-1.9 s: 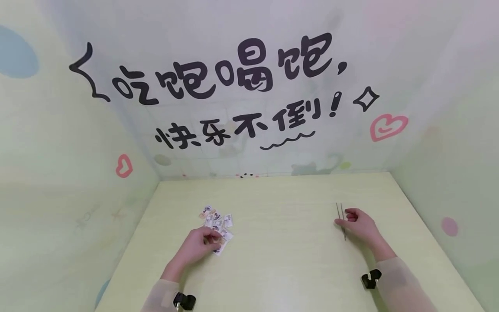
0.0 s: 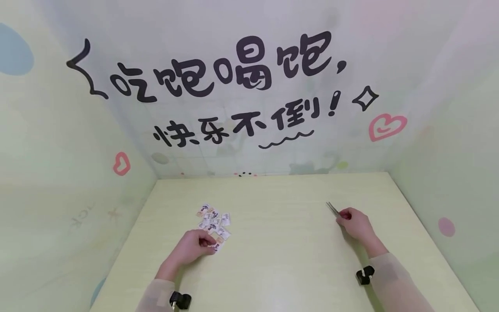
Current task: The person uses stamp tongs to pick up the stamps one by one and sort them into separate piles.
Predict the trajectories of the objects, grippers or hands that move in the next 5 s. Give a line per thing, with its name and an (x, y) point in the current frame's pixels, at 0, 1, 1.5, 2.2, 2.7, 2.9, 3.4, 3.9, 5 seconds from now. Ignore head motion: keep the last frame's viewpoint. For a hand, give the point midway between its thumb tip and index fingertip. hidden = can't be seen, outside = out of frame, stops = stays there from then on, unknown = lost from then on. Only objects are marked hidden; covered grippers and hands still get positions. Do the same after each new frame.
metal stamp tongs: (339, 216) (265, 229) (243, 236) (240, 238) (238, 242) (237, 244) (238, 243) (255, 236) (299, 225)
orange and white postage stamp: (218, 242) (218, 241) (218, 242) (216, 243) (217, 243) (218, 243) (218, 243) (237, 238) (280, 231)
left hand: (208, 247) (208, 247) (208, 247) (208, 246) (208, 246) (208, 247) (209, 247) (227, 237) (272, 233)
right hand: (330, 216) (256, 230) (235, 236) (232, 239) (231, 243) (231, 246) (232, 245) (252, 237) (292, 227)

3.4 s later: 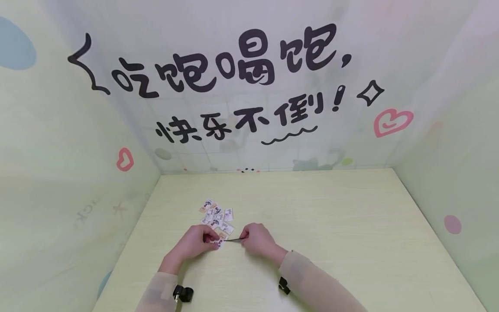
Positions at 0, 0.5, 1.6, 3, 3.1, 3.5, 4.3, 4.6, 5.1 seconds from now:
metal stamp tongs: (240, 239) (258, 232) (302, 222) (301, 224) (302, 224) (301, 223) (301, 223) (301, 222) (311, 219)
orange and white postage stamp: (221, 239) (239, 234) (283, 228) (286, 225) (286, 225) (286, 225) (285, 225) (285, 222) (294, 218)
left hand: (211, 243) (229, 233) (274, 230) (276, 229) (276, 229) (276, 229) (276, 228) (274, 226) (260, 221)
right hand: (234, 242) (254, 233) (295, 223) (293, 226) (293, 226) (293, 225) (292, 226) (292, 224) (302, 221)

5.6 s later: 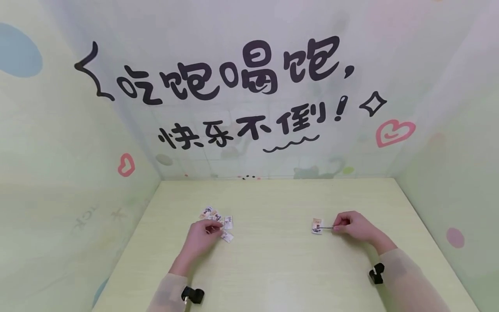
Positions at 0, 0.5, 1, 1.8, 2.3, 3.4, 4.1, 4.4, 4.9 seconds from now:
metal stamp tongs: (333, 228) (348, 226) (352, 222) (353, 220) (354, 217) stops
orange and white postage stamp: (317, 226) (333, 223) (336, 219) (338, 218) stops
left hand: (215, 229) (202, 233) stops
right hand: (324, 229) (340, 226) (344, 224) (344, 221) (344, 219) (346, 220) stops

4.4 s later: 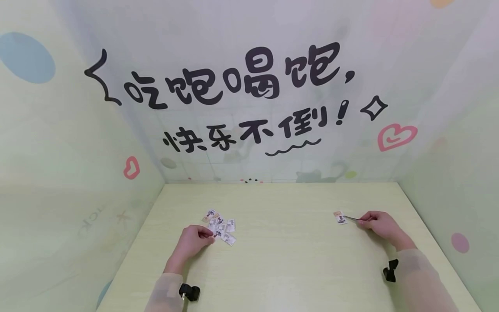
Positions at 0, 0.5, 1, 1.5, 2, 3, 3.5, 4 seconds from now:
metal stamp tongs: (359, 220) (359, 221) (360, 221) (360, 220) (357, 216) (275, 219) (243, 229) (237, 229)
right hand: (350, 222) (351, 223) (351, 223) (352, 222) (350, 217) (266, 221) (235, 231) (229, 232)

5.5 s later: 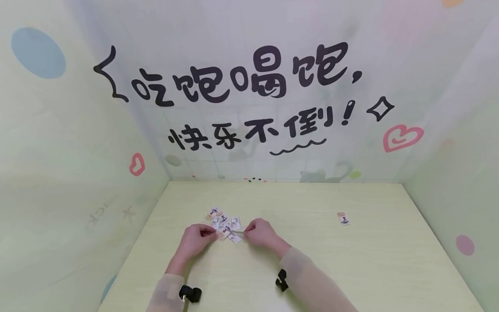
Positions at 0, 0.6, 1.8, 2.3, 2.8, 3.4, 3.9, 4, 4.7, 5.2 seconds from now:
metal stamp tongs: (244, 231) (284, 227) (292, 228) (297, 229) (296, 232) stops
orange and white postage stamp: (224, 233) (266, 222) (277, 230) (281, 227) (282, 229) stops
left hand: (208, 233) (248, 225) (263, 228) (266, 225) (273, 227) (268, 231) stops
right hand: (237, 234) (277, 229) (284, 231) (289, 231) (289, 234) stops

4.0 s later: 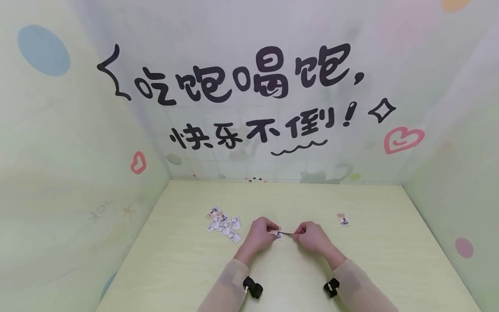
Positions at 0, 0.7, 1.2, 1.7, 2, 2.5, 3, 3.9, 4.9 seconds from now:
metal stamp tongs: (293, 234) (295, 234) (294, 234) (295, 234) (297, 232) (303, 232) (311, 232) (330, 232) (349, 232)
orange and white postage stamp: (278, 233) (279, 231) (280, 231) (279, 231) (281, 230) (287, 228) (294, 228) (313, 227) (331, 225)
left hand: (270, 232) (271, 231) (271, 231) (271, 231) (269, 230) (254, 224) (231, 222) (212, 218) (214, 219)
right hand: (287, 236) (288, 236) (288, 236) (288, 236) (290, 235) (296, 234) (304, 234) (323, 234) (341, 232)

